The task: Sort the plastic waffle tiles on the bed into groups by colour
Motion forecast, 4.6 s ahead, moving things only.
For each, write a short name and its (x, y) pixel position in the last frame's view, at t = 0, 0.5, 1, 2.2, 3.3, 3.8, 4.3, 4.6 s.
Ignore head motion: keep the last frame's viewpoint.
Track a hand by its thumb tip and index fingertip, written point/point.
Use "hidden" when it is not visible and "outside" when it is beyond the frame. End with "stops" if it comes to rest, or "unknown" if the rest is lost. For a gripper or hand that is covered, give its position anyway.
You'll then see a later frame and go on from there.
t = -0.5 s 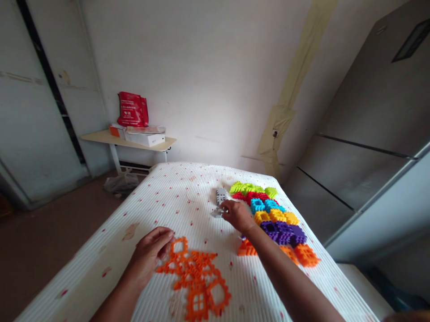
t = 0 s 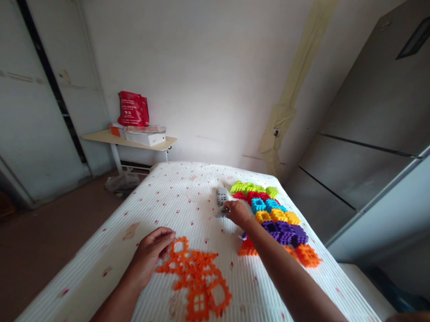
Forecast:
orange square frame tile: (179, 247) (179, 247) (179, 247) hidden (280, 239) (273, 252) stops
right hand: (230, 214)/(224, 210) (231, 214)/(225, 211) (230, 214)/(225, 210) (213, 268)/(211, 253) (288, 254)/(281, 254) (287, 262)/(281, 266) (283, 262)/(277, 264) (282, 261)/(276, 263)

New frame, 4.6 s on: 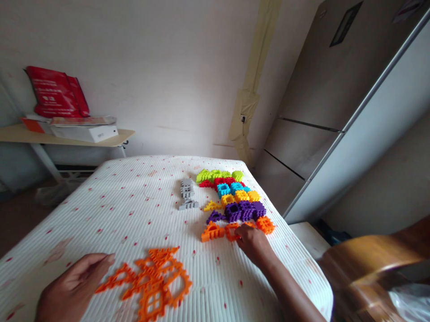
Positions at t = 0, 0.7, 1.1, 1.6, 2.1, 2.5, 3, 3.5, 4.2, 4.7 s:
orange arch-opening tile: (176, 284) (176, 284) (176, 284) (176, 284) (176, 284) (176, 284) (177, 288) (194, 276) (202, 274) (235, 231)
left hand: (113, 261)/(107, 264) (113, 260)/(108, 263) (112, 262)/(107, 263) (114, 262)/(107, 264) (115, 261)/(109, 263) (116, 260)/(112, 263) (134, 295)/(140, 288) (135, 281)/(145, 272) (133, 278)/(137, 270) (129, 278)/(135, 271)
right hand: (243, 237)/(237, 240) (243, 237)/(237, 240) (241, 236)/(239, 241) (243, 236)/(239, 240) (241, 237)/(237, 239) (240, 239)/(235, 241) (188, 303)/(189, 292) (195, 285)/(203, 290) (208, 285)/(211, 288) (244, 236)/(240, 238)

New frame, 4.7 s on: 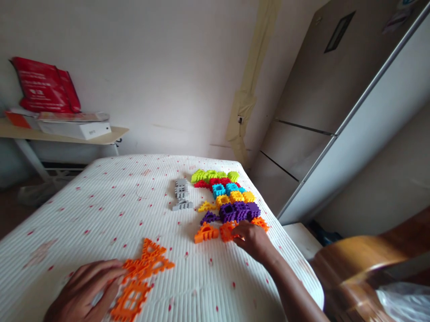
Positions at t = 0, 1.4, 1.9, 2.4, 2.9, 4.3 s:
orange triangular tile: (152, 249) (152, 249) (152, 249) (151, 248) (198, 270) (205, 232)
left hand: (117, 281)/(124, 274) (118, 281)/(124, 275) (119, 280)/(127, 266) (123, 280)/(130, 265) (123, 280)/(129, 267) (121, 280)/(127, 271)
right hand: (238, 237)/(233, 239) (236, 240)/(227, 236) (179, 266)/(171, 270) (159, 255)/(158, 253) (210, 265)/(199, 266) (218, 229)/(214, 233)

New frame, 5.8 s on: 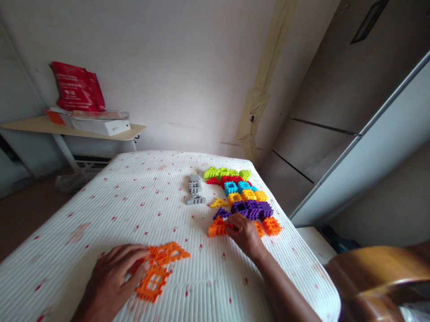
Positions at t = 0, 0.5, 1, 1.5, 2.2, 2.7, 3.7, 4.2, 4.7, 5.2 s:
orange triangular tile: (177, 252) (177, 252) (175, 254) (185, 257) (220, 226) stops
orange triangular tile: hidden hidden (158, 257) (158, 257) (158, 257) (158, 257) (157, 254) (182, 257) (182, 261) (174, 261)
orange triangular tile: hidden hidden hidden (162, 248) (164, 247) (163, 247) (142, 262) (149, 256) stops
right hand: (230, 227)/(226, 228) (230, 226)/(226, 228) (194, 257)/(188, 263) (202, 256)/(194, 259) (231, 223)/(226, 226) (231, 224)/(225, 226) (169, 254)/(162, 253) (195, 250)/(185, 252) (198, 263)/(191, 268) (182, 265)/(174, 256)

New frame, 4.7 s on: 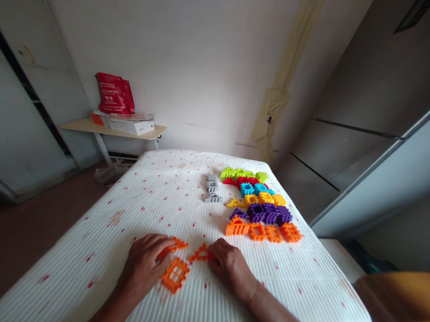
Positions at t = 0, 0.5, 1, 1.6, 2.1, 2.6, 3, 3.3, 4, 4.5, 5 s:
orange triangular tile: (201, 255) (194, 254) (197, 247) (203, 258) (238, 225) stops
orange triangular tile: (173, 246) (173, 244) (171, 242) (172, 241) (170, 241) (170, 241) (170, 241) (170, 241) (182, 243) (187, 246) (189, 245)
left hand: (170, 253)/(175, 246) (169, 251)/(174, 244) (166, 247)/(173, 238) (161, 246)/(171, 238) (163, 245)/(169, 236) (162, 245)/(169, 236) (162, 245)/(169, 236) (163, 245)/(168, 237) (178, 243)/(177, 223) (185, 234)/(181, 219) (190, 241)/(188, 218)
right hand: (216, 259)/(209, 263) (201, 258)/(194, 249) (205, 252)/(196, 241) (218, 259)/(212, 265) (247, 228)/(243, 226) (248, 224)/(244, 223) (248, 224)/(243, 224) (248, 224)/(244, 223) (205, 241)/(194, 238) (200, 260)/(190, 249) (208, 244)/(196, 241)

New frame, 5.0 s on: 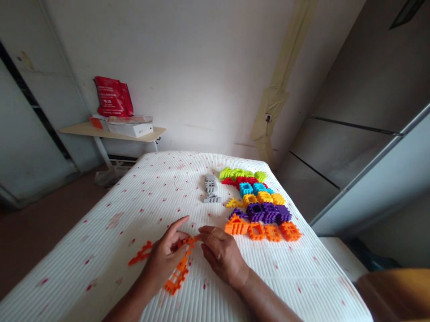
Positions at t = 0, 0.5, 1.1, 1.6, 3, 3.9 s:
orange triangular tile: (187, 245) (194, 254) (235, 223) stops
orange triangular tile: (142, 254) (142, 254) hidden hidden (163, 242) (200, 235)
left hand: (188, 242)/(187, 219) (194, 246)/(191, 220) (170, 234)/(165, 220) (170, 234)/(165, 221) (162, 247)/(166, 238) (196, 235)/(195, 244)
right hand: (206, 244)/(193, 241) (206, 256)/(198, 255) (247, 221)/(244, 222) (248, 223)/(245, 227) (218, 249)/(211, 251) (206, 250)/(206, 246)

